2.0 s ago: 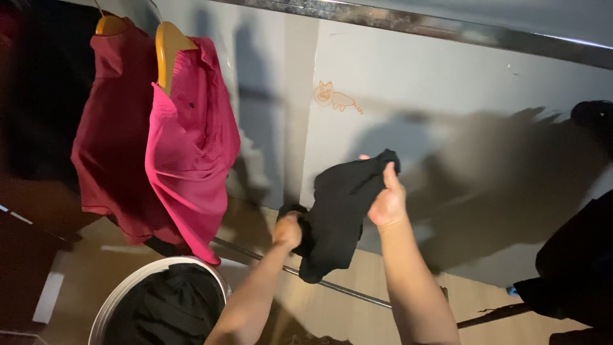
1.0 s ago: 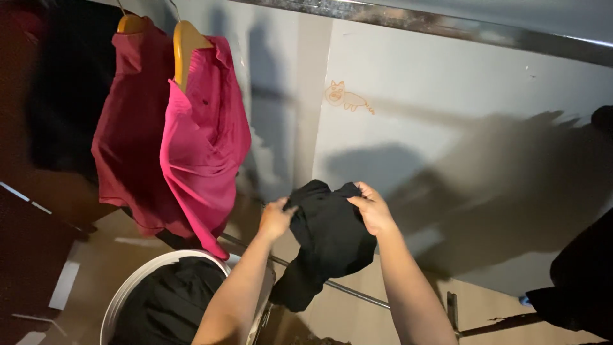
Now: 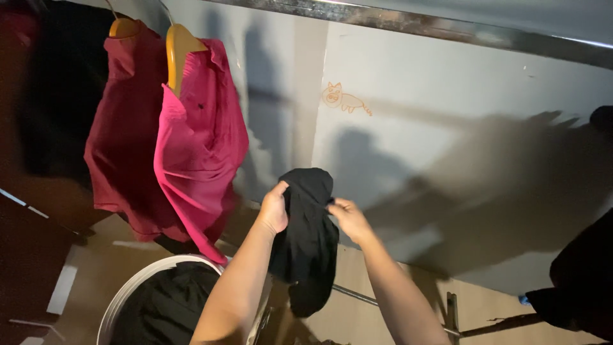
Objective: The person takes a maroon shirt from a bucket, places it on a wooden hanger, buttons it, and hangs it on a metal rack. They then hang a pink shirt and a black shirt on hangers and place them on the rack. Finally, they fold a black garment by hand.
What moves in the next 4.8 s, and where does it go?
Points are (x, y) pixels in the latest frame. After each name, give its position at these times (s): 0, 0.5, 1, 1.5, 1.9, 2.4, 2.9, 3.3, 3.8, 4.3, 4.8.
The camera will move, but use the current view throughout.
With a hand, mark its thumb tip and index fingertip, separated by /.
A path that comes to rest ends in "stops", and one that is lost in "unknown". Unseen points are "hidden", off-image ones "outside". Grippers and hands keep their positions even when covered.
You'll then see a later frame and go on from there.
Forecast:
black garment with white pocket lining: (306, 235) (324, 245) (330, 232) (318, 225) (302, 256) (310, 253) (323, 245) (315, 237) (317, 239) (306, 249) (311, 250)
left hand: (293, 179)/(304, 177) (323, 212)/(308, 205) (319, 211)/(317, 211) (281, 187)/(287, 186) (297, 194)/(300, 200) (303, 199)/(306, 201) (323, 208)/(314, 193) (299, 194)/(306, 202) (284, 190)/(290, 190) (305, 198)/(308, 203) (303, 201)/(303, 206)
right hand: (325, 206)/(321, 205) (342, 185)/(338, 193) (363, 189)/(358, 195) (384, 188)/(382, 192) (315, 223)/(314, 222) (321, 231)/(322, 231) (327, 206)/(324, 198) (348, 205)/(347, 202) (362, 201)/(361, 197) (325, 235)/(321, 219) (328, 235)/(328, 233)

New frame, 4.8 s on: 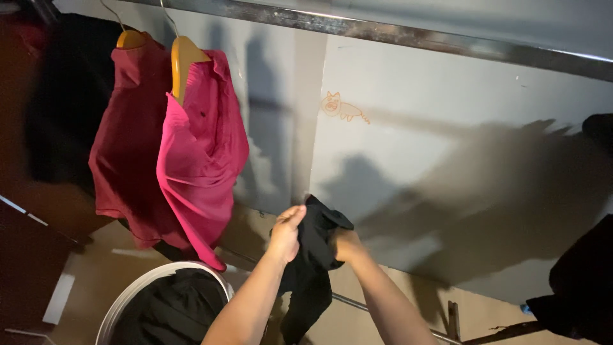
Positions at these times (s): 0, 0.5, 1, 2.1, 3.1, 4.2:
black garment with white pocket lining: (312, 257) (313, 246) (325, 251) (310, 253) (327, 267) (317, 272)
left hand: (304, 207)/(304, 212) (281, 207)/(286, 211) (318, 213)/(312, 199) (293, 201)/(299, 203) (328, 201)/(329, 202) (327, 217)/(328, 218)
right hand: (329, 242)/(330, 240) (336, 211)/(334, 213) (345, 206)/(342, 207) (326, 223)/(328, 214) (325, 221)/(329, 215) (339, 241)/(344, 242)

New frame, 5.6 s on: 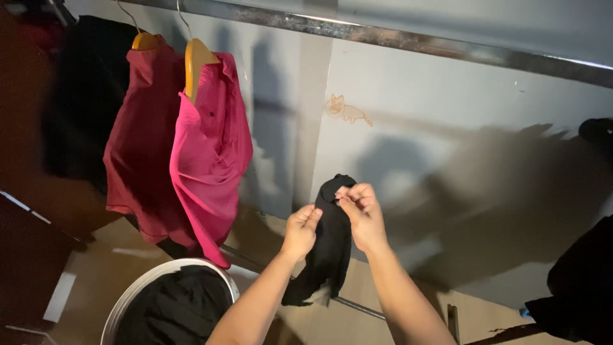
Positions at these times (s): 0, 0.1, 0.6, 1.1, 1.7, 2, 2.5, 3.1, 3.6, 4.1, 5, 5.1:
black garment with white pocket lining: (327, 244) (325, 246) (315, 257) (312, 253) (322, 237) (328, 241) (333, 244) (318, 253) (318, 246) (325, 247) (325, 234) (322, 233)
left hand: (319, 210)/(326, 214) (312, 203)/(321, 204) (308, 201)/(310, 197) (318, 201)/(320, 197) (300, 202)/(303, 200) (303, 203)/(310, 214) (331, 190)/(331, 203) (323, 196)/(324, 212) (311, 197)/(312, 209) (332, 209)/(322, 218) (309, 200)/(315, 197) (314, 203)/(315, 200)
right hand: (342, 198)/(351, 196) (341, 200)/(343, 203) (344, 208)/(349, 209) (331, 213)/(331, 208) (372, 190)/(373, 193) (389, 188)/(386, 193) (345, 211)/(361, 194) (338, 212)/(336, 208) (348, 189)/(352, 199) (358, 201)/(363, 195) (400, 181)/(404, 181) (392, 180)/(393, 186)

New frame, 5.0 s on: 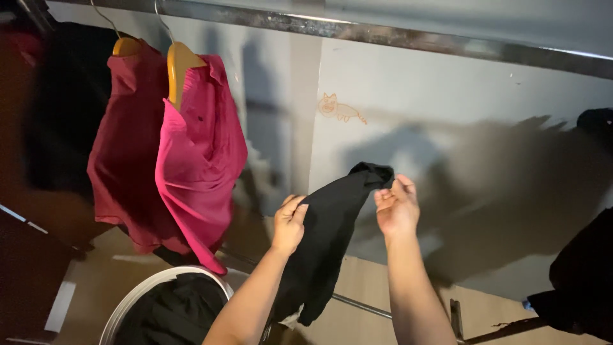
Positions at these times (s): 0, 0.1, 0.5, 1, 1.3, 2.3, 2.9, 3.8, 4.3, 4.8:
black garment with white pocket lining: (321, 238) (318, 237) (320, 248) (327, 243) (325, 233) (330, 221) (343, 213) (344, 248) (366, 221) (327, 247)
left hand: (304, 203)/(310, 200) (309, 206)/(310, 204) (314, 198)/(318, 198) (313, 175)/(315, 178) (316, 177)/(311, 172) (304, 178)/(297, 172) (320, 229)/(315, 233) (317, 232)/(314, 231) (319, 206)/(324, 198) (309, 251)/(303, 226)
right hand: (396, 180)/(399, 180) (388, 179)/(388, 185) (356, 189)/(355, 182) (340, 186)/(351, 168) (379, 170)/(377, 163) (370, 168)/(375, 149) (382, 152)/(389, 146) (354, 190)/(361, 185) (422, 170)/(420, 171) (378, 192)/(382, 184)

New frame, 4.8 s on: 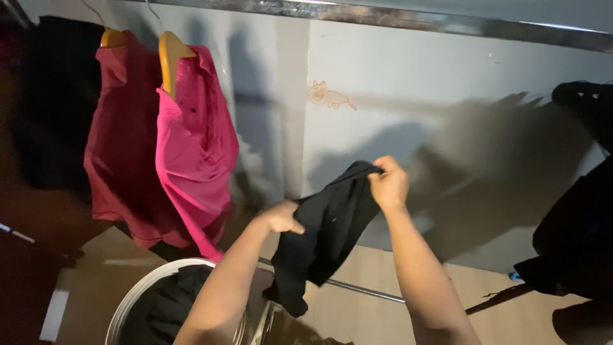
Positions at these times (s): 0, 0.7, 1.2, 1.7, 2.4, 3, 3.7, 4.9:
black garment with white pocket lining: (326, 230) (325, 192) (318, 221) (266, 215) (255, 192) (285, 218) (300, 205) (265, 117)
pink shirt on wooden hanger: (196, 153) (196, 153) (196, 153) (204, 126) (217, 104) (319, 111) (296, 181) (296, 181)
left hand: (309, 234)/(301, 211) (264, 178)/(262, 165) (269, 204)/(269, 192) (207, 184)/(167, 153) (192, 162)/(178, 134) (267, 173)/(261, 141) (233, 198)/(223, 186) (199, 69)/(190, 55)
right hand: (371, 174)/(375, 166) (384, 165)/(379, 149) (360, 179)/(351, 170) (317, 178)/(306, 168) (299, 169)/(300, 167) (304, 199)/(302, 196) (341, 166)/(338, 160) (334, 16)/(327, 3)

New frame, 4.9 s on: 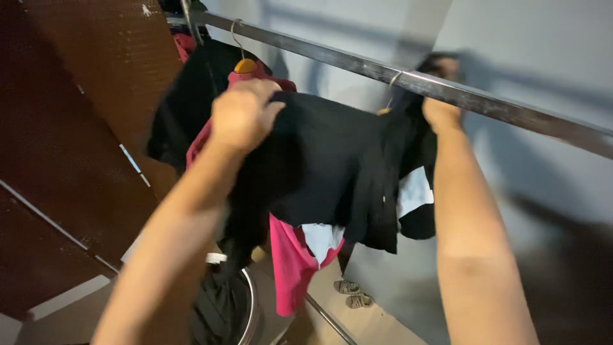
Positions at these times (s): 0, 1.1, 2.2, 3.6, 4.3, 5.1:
black garment with white pocket lining: (326, 163) (377, 182) (360, 198) (360, 243) (360, 204) (348, 222)
pink shirt on wooden hanger: (295, 257) (295, 257) (313, 287) (356, 194) (356, 194) (348, 310)
left hand: (282, 107)/(279, 94) (337, 167)/(319, 160) (326, 209)/(323, 219) (368, 111)/(373, 114) (350, 196)/(347, 183) (361, 133)/(355, 122)
right hand: (432, 86)/(430, 72) (463, 129)/(465, 126) (381, 152)/(396, 126) (417, 137)/(418, 133) (388, 213)/(395, 199) (383, 283)/(391, 253)

